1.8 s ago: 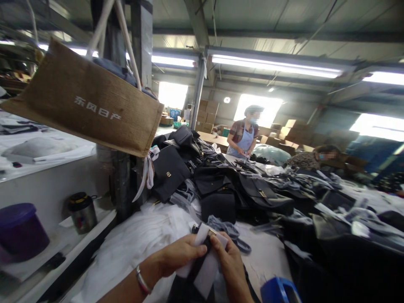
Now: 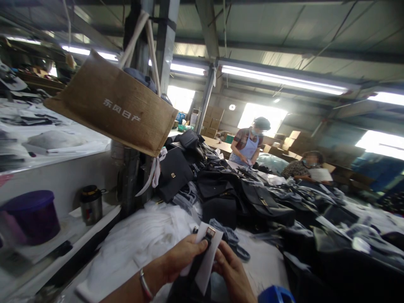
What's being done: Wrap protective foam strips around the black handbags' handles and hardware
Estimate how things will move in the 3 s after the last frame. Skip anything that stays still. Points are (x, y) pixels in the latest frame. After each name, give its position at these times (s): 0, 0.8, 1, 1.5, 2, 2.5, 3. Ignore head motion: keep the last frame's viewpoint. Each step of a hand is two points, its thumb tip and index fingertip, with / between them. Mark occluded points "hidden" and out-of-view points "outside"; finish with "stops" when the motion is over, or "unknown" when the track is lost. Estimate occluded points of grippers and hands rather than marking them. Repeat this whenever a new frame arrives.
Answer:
black handbag with gold zipper: (202, 288) (205, 285) (210, 285) (210, 287) (214, 286) (220, 288) (220, 286)
white foam strip: (205, 254) (206, 248) (206, 249) (211, 253) (209, 253) (211, 242) (216, 246)
left hand: (211, 241)/(215, 246) (216, 249)/(218, 250) (215, 244)/(218, 253) (212, 265)/(217, 270) (221, 252)/(222, 262) (216, 242)/(223, 246) (221, 247)/(218, 237)
right hand: (217, 248)/(209, 238) (213, 252)/(211, 241) (213, 251)/(209, 242) (221, 248)/(216, 245) (212, 244)/(222, 248) (215, 242)/(215, 237) (223, 243)/(219, 240)

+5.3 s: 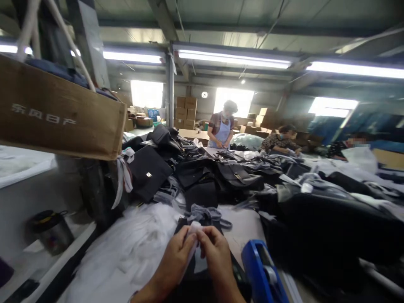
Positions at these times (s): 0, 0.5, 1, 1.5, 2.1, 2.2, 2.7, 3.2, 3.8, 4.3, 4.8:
black handbag with gold zipper: (201, 279) (217, 279) (208, 278) (204, 281) (200, 275) (202, 276) (194, 274) (194, 267) (184, 259) (185, 283) (187, 280)
white foam strip: (194, 234) (197, 239) (197, 241) (193, 241) (191, 238) (193, 237) (190, 238) (191, 234) (173, 244) (178, 251) (171, 242)
right hand: (198, 230)/(197, 236) (198, 235)/(201, 230) (293, 282)/(298, 300) outside outside outside (205, 242)/(204, 248) (195, 233)/(199, 225) (189, 227)/(186, 227) (182, 221)/(186, 228) (175, 248)/(180, 244)

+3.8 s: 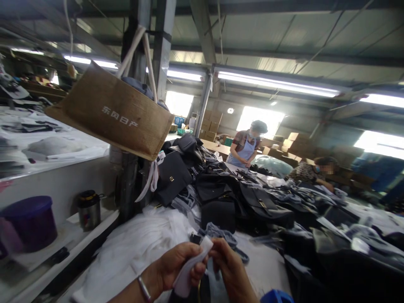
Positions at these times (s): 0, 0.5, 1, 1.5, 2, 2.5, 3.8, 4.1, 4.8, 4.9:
black handbag with gold zipper: (205, 286) outside outside outside outside outside outside outside stops
white foam strip: (194, 263) (199, 274) (193, 260) (194, 256) (201, 259) (210, 272) (206, 268) (203, 264) (206, 268) (207, 267)
left hand: (201, 251)/(207, 262) (215, 256)/(213, 267) (190, 248)/(202, 258) (197, 254)/(205, 264) (209, 265)/(206, 271) (216, 287)/(208, 290) (210, 273)/(204, 284) (208, 273)/(203, 280) (203, 291)/(208, 283) (206, 291)/(208, 285)
right hand: (213, 249)/(209, 248) (206, 240)/(208, 249) (196, 268)/(199, 265) (196, 263)/(197, 267) (205, 266)/(203, 259) (213, 276)/(213, 282) outside unknown

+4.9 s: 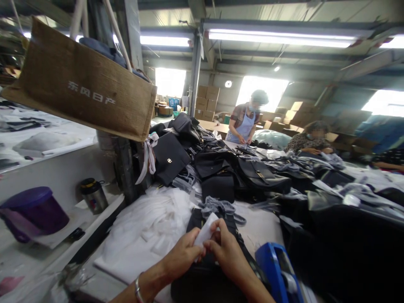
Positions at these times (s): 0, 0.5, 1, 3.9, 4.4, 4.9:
black handbag with gold zipper: (211, 269) (208, 268) (206, 263) (211, 259) (211, 259) (219, 271)
white foam strip: (206, 231) (201, 230) (197, 226) (186, 231) stops
white foam strip: hidden hidden hidden hidden (251, 286) (221, 234)
left hand: (205, 249)/(208, 244) (203, 229)/(204, 241) (197, 224)/(201, 235) unknown
right hand: (210, 243)/(211, 233) (206, 239)/(209, 234) (202, 230)/(206, 232) (236, 266)/(229, 262) (252, 275)/(241, 257) (248, 255)/(247, 242)

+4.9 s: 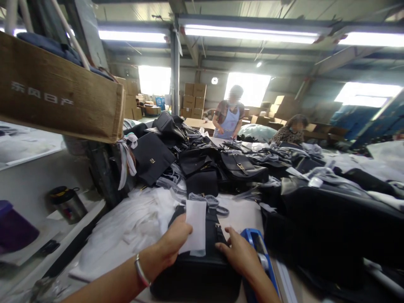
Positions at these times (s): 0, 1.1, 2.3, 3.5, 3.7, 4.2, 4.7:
black handbag with gold zipper: (199, 261) (200, 235) (201, 240) (205, 235) stops
white foam strip: (195, 226) (228, 217) (236, 223) (243, 222) stops
left hand: (194, 232)/(201, 219) (234, 229)/(242, 217) (240, 217)/(244, 220) (247, 221)/(252, 222) (248, 221)/(251, 222) (249, 218)/(250, 226) (247, 222)/(251, 229)
right hand: (225, 242)/(226, 230) (231, 214)/(233, 201) (264, 237)/(256, 229) (247, 209)/(246, 203) (247, 208)/(244, 207) (253, 221)/(243, 214) (249, 215)/(246, 221)

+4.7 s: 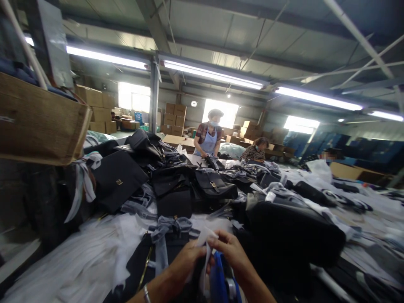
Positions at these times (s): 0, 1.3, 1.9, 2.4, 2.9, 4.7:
black handbag with gold zipper: (165, 271) (160, 279) (161, 275) (164, 282) (158, 302) (152, 282)
white foam strip: (206, 248) (212, 250) (213, 251) (210, 259) (200, 258) (198, 256)
left hand: (210, 244)/(215, 252) (214, 251)/(217, 247) (211, 260)/(218, 257) (216, 244)/(217, 246) (210, 243)/(209, 253) (207, 243)/(207, 256)
right hand: (212, 237)/(211, 243) (221, 241)/(218, 235) (224, 240)/(219, 237) (219, 242)/(217, 238) (232, 258)/(226, 248) unknown

